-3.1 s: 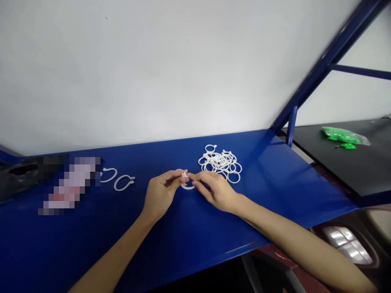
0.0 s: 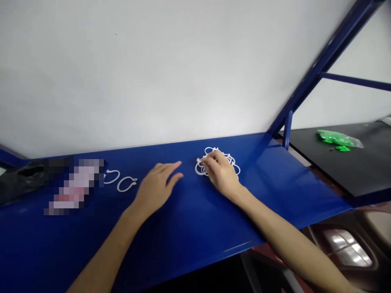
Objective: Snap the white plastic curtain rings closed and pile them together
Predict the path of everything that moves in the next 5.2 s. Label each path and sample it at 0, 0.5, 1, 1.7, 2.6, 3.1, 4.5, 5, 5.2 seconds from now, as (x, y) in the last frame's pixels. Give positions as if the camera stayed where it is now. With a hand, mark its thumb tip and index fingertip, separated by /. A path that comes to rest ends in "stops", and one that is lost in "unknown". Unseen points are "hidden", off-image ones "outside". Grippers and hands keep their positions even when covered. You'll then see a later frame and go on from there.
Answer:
white plastic curtain ring: (126, 185) (141, 181) (185, 180) (192, 182) (192, 184) (229, 156) hidden hidden hidden
white plastic curtain ring: (111, 177) (111, 177) (111, 177) (111, 177) (111, 177) hidden (187, 179) (188, 185) (187, 185)
left hand: (175, 173)/(180, 164) (141, 173)/(143, 176) (180, 176)/(178, 180) (188, 177)/(188, 182) (182, 179)/(186, 183) (131, 167)/(116, 162) (184, 173)/(185, 173) (184, 178)/(185, 183) (185, 179)/(184, 184)
right hand: (205, 164)/(202, 161) (226, 150)/(225, 151) (191, 186)/(190, 175) (197, 178)/(193, 179) (194, 186)/(190, 186) (228, 151)/(225, 148) (194, 179)/(189, 176) (194, 185)/(191, 189) (195, 186)/(190, 189)

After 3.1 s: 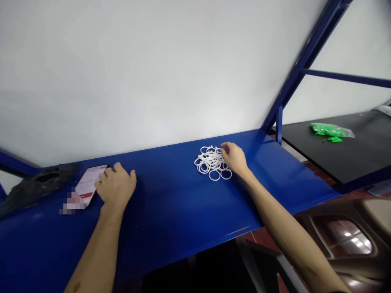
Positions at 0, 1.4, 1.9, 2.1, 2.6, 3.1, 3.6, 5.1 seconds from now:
white plastic curtain ring: hidden (185, 177) (185, 182) (185, 182) (211, 159) hidden hidden hidden
left hand: (134, 170)/(119, 165) (181, 172)/(182, 172) (181, 176)/(182, 180) (182, 176)/(182, 181) (174, 172)/(171, 165) stops
right hand: (223, 149)/(220, 147) (190, 176)/(186, 174) (190, 182)/(188, 186) (191, 182)/(186, 185) (210, 156)/(206, 156) (206, 158)/(204, 154) (178, 221)/(174, 195) (209, 167)/(210, 163)

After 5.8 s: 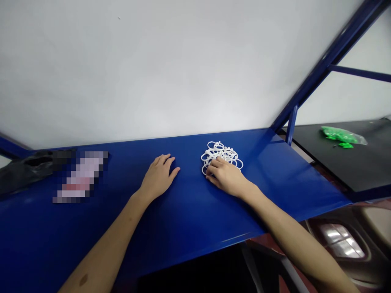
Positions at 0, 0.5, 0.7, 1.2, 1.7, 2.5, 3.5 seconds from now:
white plastic curtain ring: (207, 170) (192, 179) stops
white plastic curtain ring: hidden hidden hidden (218, 158) (197, 174) stops
left hand: (178, 167)/(174, 158) (179, 171)/(178, 162) (179, 171)/(179, 162) (178, 174)/(181, 169) (194, 184)/(193, 158) (194, 183)/(197, 169) (195, 184)/(189, 189)
right hand: (207, 175)/(208, 176) (196, 187)/(195, 185) (202, 174)/(201, 171) (221, 158)/(218, 161) (201, 182)/(197, 182) (197, 187)/(196, 185) (197, 184)/(198, 187)

